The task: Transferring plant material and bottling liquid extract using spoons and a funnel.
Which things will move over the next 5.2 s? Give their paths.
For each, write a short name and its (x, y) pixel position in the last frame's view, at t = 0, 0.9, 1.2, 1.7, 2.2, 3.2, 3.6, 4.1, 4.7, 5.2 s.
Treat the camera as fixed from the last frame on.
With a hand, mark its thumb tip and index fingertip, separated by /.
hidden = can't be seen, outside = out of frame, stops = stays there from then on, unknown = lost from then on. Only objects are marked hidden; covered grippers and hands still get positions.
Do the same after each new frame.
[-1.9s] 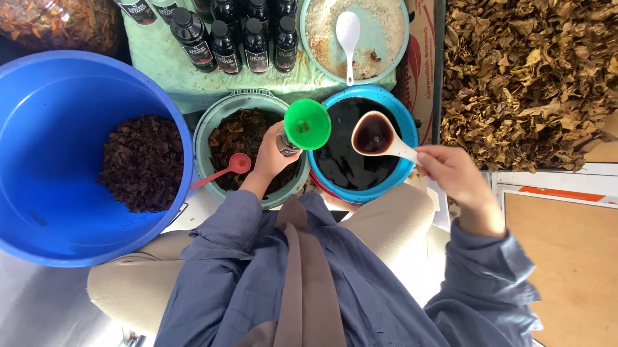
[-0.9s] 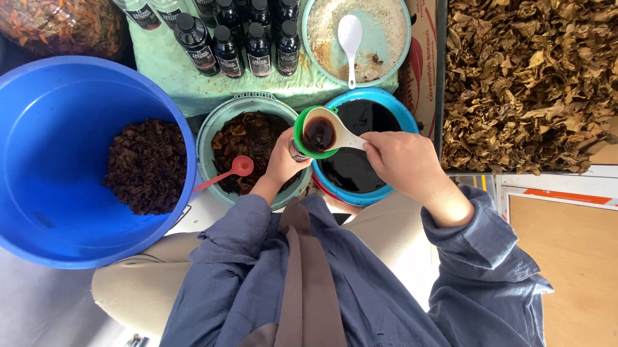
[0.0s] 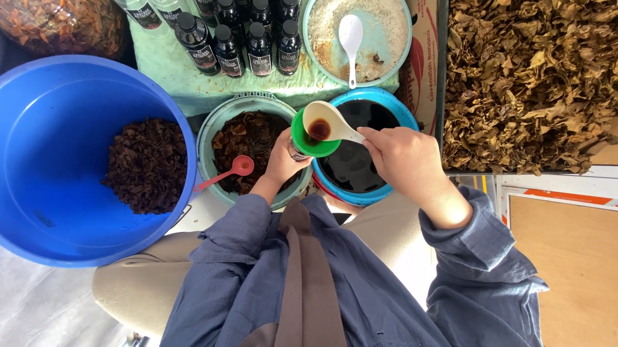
white plastic ladle: (330, 124) (326, 121) (333, 120) (350, 142) (357, 144) (365, 140) (374, 125) (326, 131) (317, 132) (316, 127)
green plastic funnel: (314, 134) (313, 131) (310, 132) (301, 126) (302, 125) (303, 125) (307, 125) (314, 130) (309, 131) (308, 131)
left hand: (311, 162)/(301, 131) (308, 157)/(298, 125) (307, 157)/(298, 127) (304, 153)/(286, 122) (306, 153)/(285, 122) (306, 154)/(285, 123) (305, 157)/(293, 127) stops
right hand: (367, 136)/(362, 130) (366, 147)/(356, 135) (372, 141)/(366, 134) (363, 160)/(362, 157) (373, 165)/(370, 161) (390, 164)/(383, 159) (412, 151)/(402, 142) (362, 144)/(357, 135) (352, 147)/(349, 138) (355, 153)/(348, 142)

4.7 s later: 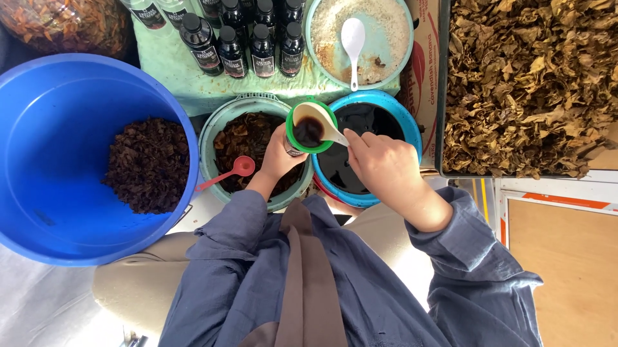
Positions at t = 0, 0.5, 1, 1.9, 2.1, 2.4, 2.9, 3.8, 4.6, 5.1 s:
white plastic ladle: (320, 126) (319, 120) (320, 122) (358, 141) (351, 148) (342, 154) (364, 143) (373, 139) (324, 128) (323, 122)
green plastic funnel: (311, 128) (309, 129) (307, 129) (303, 131) (303, 131) (302, 129) (301, 128) (300, 127) (301, 135) (299, 132)
left hand: (309, 155)/(299, 127) (304, 155)/(297, 126) (306, 154)/(293, 123) (305, 152)/(286, 123) (305, 154)/(286, 125) (305, 152)/(285, 123) (304, 151)/(285, 124) (304, 151)/(284, 122) (299, 156)/(294, 129) (300, 154)/(295, 130)
right hand: (354, 141)/(351, 132) (357, 147)/(350, 136) (361, 154)/(353, 142) (368, 170)/(367, 157) (363, 173)/(362, 161) (354, 176)/(353, 167) (380, 173)/(378, 164) (395, 171)/(391, 158) (369, 152)/(359, 135) (363, 148)/(354, 135)

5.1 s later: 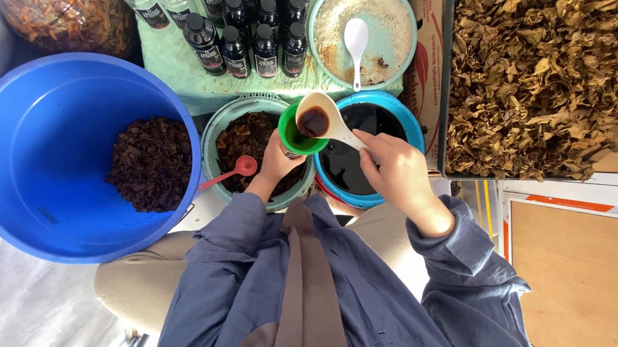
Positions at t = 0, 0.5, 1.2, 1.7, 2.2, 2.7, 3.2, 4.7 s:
white plastic ladle: (324, 120) (325, 120) (375, 101) (335, 146) (362, 139) (368, 140) (371, 124) (323, 132)
left hand: (302, 153)/(297, 129) (304, 155)/(293, 128) (303, 153)/(286, 124) (302, 153)/(282, 124) (302, 153)/(283, 125) (305, 153)/(287, 123) (306, 154)/(293, 122) (305, 152)/(287, 122)
right hand: (364, 146)/(355, 133) (364, 156)/(351, 144) (382, 148)/(379, 134) (347, 169)/(345, 161) (382, 171)/(376, 160) (394, 174)/(387, 159) (409, 164)/(401, 141) (358, 169)/(347, 158)

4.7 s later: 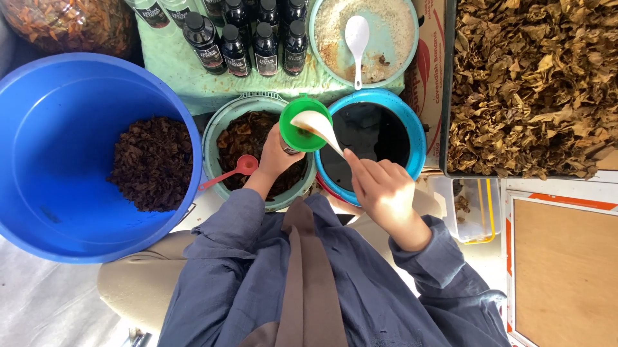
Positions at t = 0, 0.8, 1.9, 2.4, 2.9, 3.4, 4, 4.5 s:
white plastic ladle: (320, 128) (342, 136) (360, 146) (372, 132) (325, 125) (322, 119) (333, 121) (339, 154)
right hand: (355, 165)/(344, 154) (356, 160)/(353, 150) (389, 172)/(380, 162) (410, 160)/(399, 150) (365, 152)/(358, 136) (365, 149)/(353, 137) (366, 158)/(361, 146) (345, 173)/(346, 168)

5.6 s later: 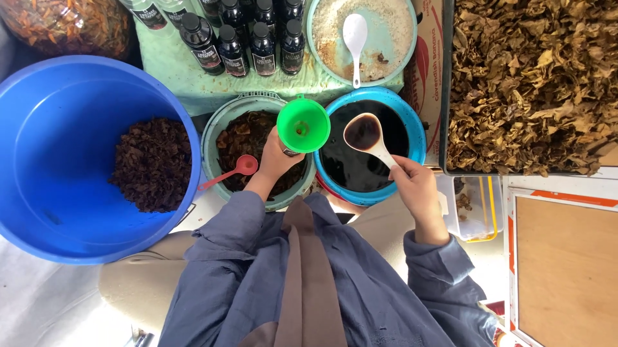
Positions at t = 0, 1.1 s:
white plastic ladle: (368, 138) (333, 124)
left hand: (304, 150)/(284, 119) (311, 154)/(299, 123)
right hand: (396, 171)/(388, 160) (376, 156)/(368, 141)

